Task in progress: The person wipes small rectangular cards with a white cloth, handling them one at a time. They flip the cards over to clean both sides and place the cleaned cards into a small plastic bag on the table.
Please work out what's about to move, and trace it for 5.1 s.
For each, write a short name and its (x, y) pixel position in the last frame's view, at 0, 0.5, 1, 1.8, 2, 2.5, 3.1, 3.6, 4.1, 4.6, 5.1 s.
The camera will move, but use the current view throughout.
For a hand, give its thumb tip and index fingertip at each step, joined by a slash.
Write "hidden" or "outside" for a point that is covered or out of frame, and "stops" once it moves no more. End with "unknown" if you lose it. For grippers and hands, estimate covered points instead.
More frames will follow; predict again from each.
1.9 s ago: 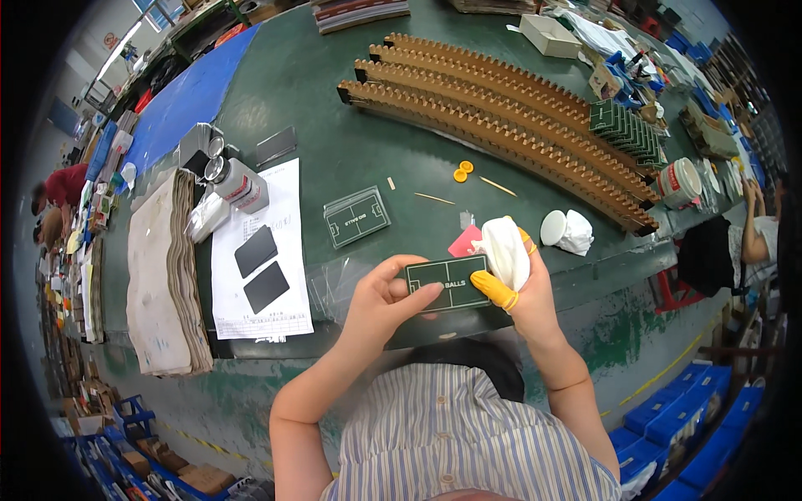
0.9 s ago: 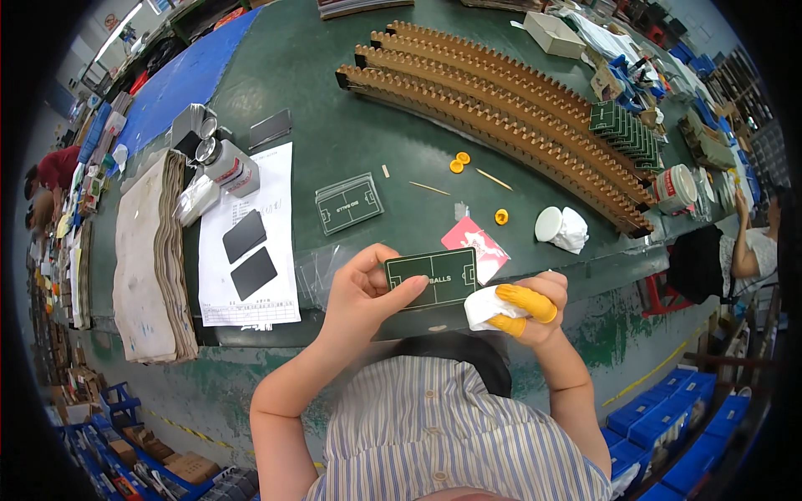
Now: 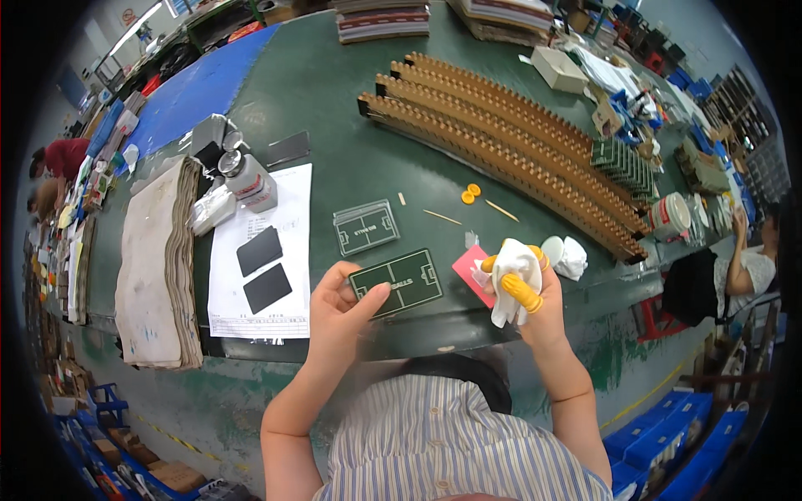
green soccer-field card: (395, 284) (276, 305) (219, 259) (196, 207) (197, 207) (204, 208) (225, 221) (222, 226) (229, 224) stops
white cloth: (515, 276) (397, 236) (418, 162) (282, 145) (270, 135) (258, 148) (276, 208) (297, 203) (285, 222) (258, 247) (271, 231)
left hand: (383, 289)/(370, 280) (270, 313)/(257, 310) (213, 267)/(207, 266) (188, 213)/(187, 210) (189, 212)/(189, 210) (197, 214)/(196, 212) (219, 226)/(213, 223) (215, 231)/(209, 228) (223, 230)/(218, 231) stops
right hand: (511, 280)/(507, 254) (398, 194)/(408, 202) (396, 157)/(425, 145) (283, 143)/(280, 125) (281, 144)/(272, 139) (274, 154)/(264, 153) (289, 224)/(283, 216) (315, 220)/(296, 205) (304, 239)/(280, 223) (277, 265)/(257, 254) (291, 250)/(267, 239)

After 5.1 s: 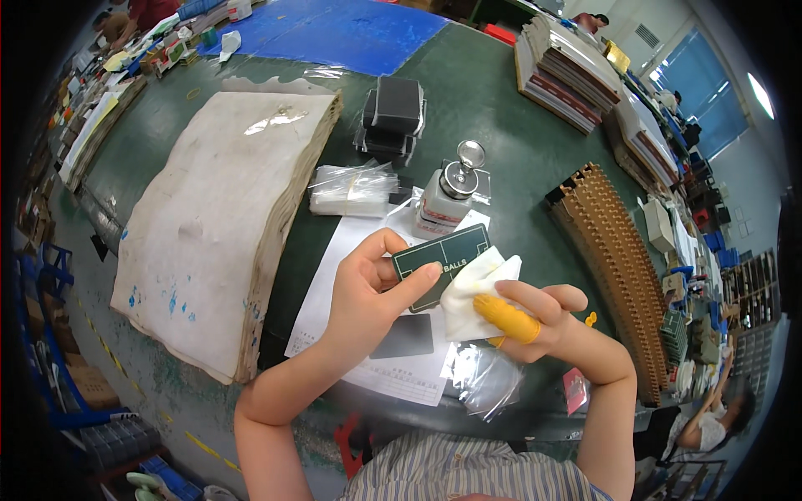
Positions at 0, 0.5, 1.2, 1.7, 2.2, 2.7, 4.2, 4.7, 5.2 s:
green soccer-field card: (442, 266) (442, 266) (444, 253) (436, 255) (450, 269) (448, 268) (550, 397) (583, 426) (583, 428)
white cloth: (476, 296) (519, 282) (455, 307) (483, 324) (467, 322) (464, 323) (521, 260) stops
left hand: (433, 268)/(412, 264) (429, 270)/(403, 265) (432, 262)/(411, 262) (427, 260)/(407, 263) (438, 270)/(415, 272) (436, 273)/(413, 272) (542, 398)/(533, 385) (573, 433)/(572, 417) (566, 434)/(572, 424)
right hand: (486, 325)/(480, 307) (530, 310)/(531, 295) (477, 335)/(472, 319) (494, 350)/(495, 337) (480, 345)/(481, 325) (477, 348)/(475, 331) (573, 408)/(596, 353) (583, 432)/(619, 389) (574, 432)/(623, 405)

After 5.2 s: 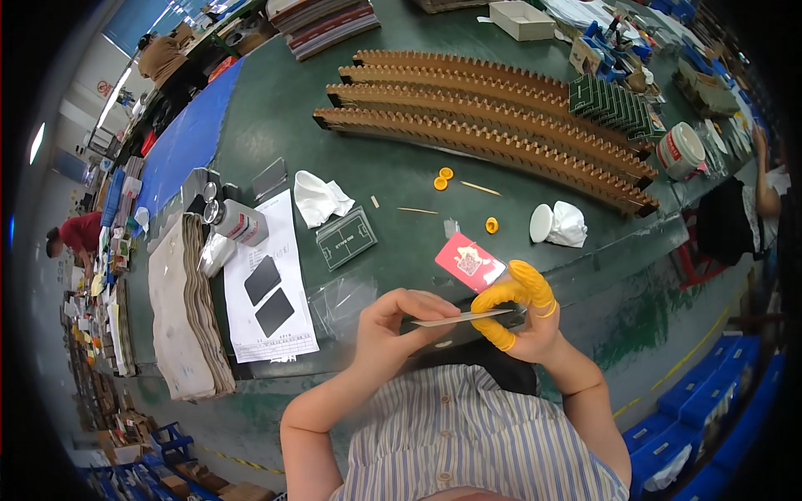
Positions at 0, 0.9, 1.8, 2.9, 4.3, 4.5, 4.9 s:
green soccer-field card: (464, 317) (461, 319) (466, 315) (503, 299) (578, 50) stops
left hand: (446, 332)/(436, 319) (438, 332)/(431, 324) (461, 325)/(452, 298) (482, 317)/(473, 299) (347, 318)/(339, 304) (323, 296)/(325, 289) (350, 254)/(331, 229)
right hand: (476, 322)/(505, 260) (481, 317)/(505, 261) (466, 322)/(490, 257) (498, 292)/(477, 264) (574, 73)/(589, 44) (572, 78)/(585, 53) (587, 63)/(594, 32)

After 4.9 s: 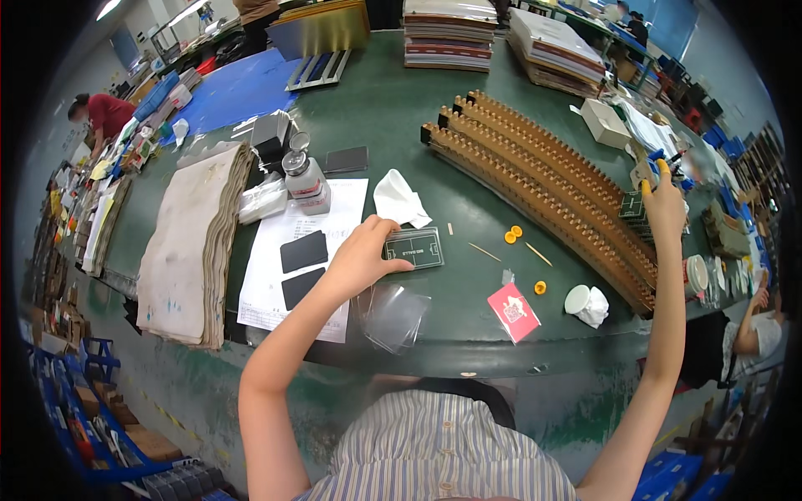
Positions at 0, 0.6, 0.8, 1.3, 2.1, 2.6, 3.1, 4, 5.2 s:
green soccer-field card: (414, 249) (409, 248) (408, 246) (396, 230) (424, 262) (404, 230) (436, 275) (465, 305) (446, 346)
clear plastic sleeve: (412, 248) (407, 247) (406, 245) (394, 229) (421, 261) (401, 229) (428, 274) (403, 314) (398, 306)
left hand: (408, 264)/(397, 235) (399, 262)/(387, 233) (398, 258)/(387, 231) (386, 236)/(378, 218) (400, 256)/(399, 241) (380, 217)/(380, 218) (404, 258)/(405, 257) (384, 298)/(384, 277) (432, 337)/(429, 321)
right hand: (648, 185)/(663, 162) (611, 292)/(639, 257) (589, 304)/(609, 273) (567, 313)/(582, 283) (516, 313)/(540, 276) (461, 294)/(487, 251) (468, 295)/(500, 251) (495, 310)/(513, 273) (545, 319)/(557, 297)

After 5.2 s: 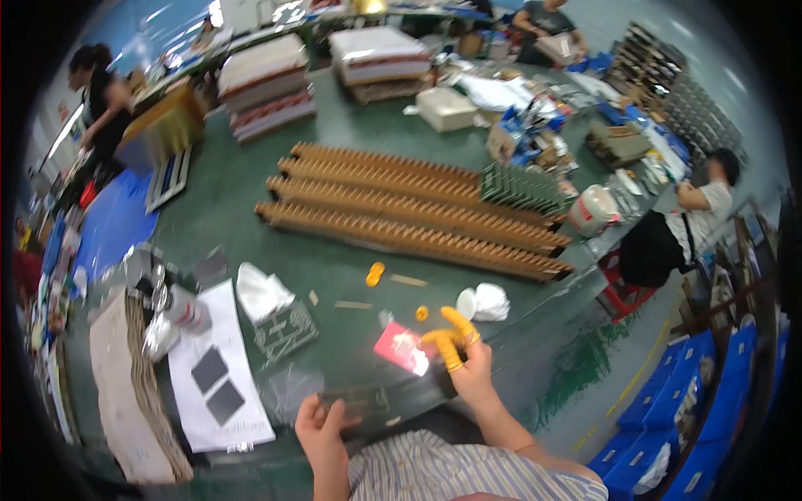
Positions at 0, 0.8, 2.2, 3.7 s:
green soccer-field card: (357, 407) (361, 396) (356, 399) (373, 411)
left hand: (340, 405)/(331, 392) (352, 400)/(340, 391) (348, 405)/(333, 388) (366, 418)/(351, 403)
right hand: (438, 341)/(442, 314) (440, 338)/(442, 315) (446, 348)/(456, 324) (418, 363)/(421, 341)

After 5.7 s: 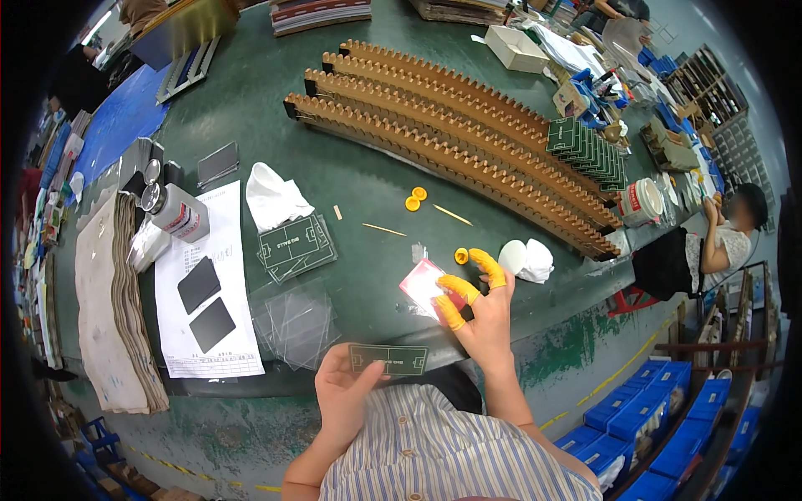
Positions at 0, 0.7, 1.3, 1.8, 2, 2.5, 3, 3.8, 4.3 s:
green soccer-field card: (388, 361) (380, 363) (379, 363) (380, 362) (404, 358) (410, 354) (414, 355) stops
left hand: (379, 366)/(366, 347) (372, 368)/(357, 350) (372, 369)/(358, 350) (372, 368)/(360, 351) (389, 363)/(376, 348) (396, 369)/(391, 364) (400, 373)/(396, 364) stops
right hand: (442, 301)/(449, 282) (449, 303)/(458, 282) (448, 305)/(457, 285) (494, 303)/(497, 272) (506, 322)/(504, 283) (433, 378)/(447, 363) (416, 389)/(414, 379) (413, 392)/(410, 381) (420, 387)/(418, 381)

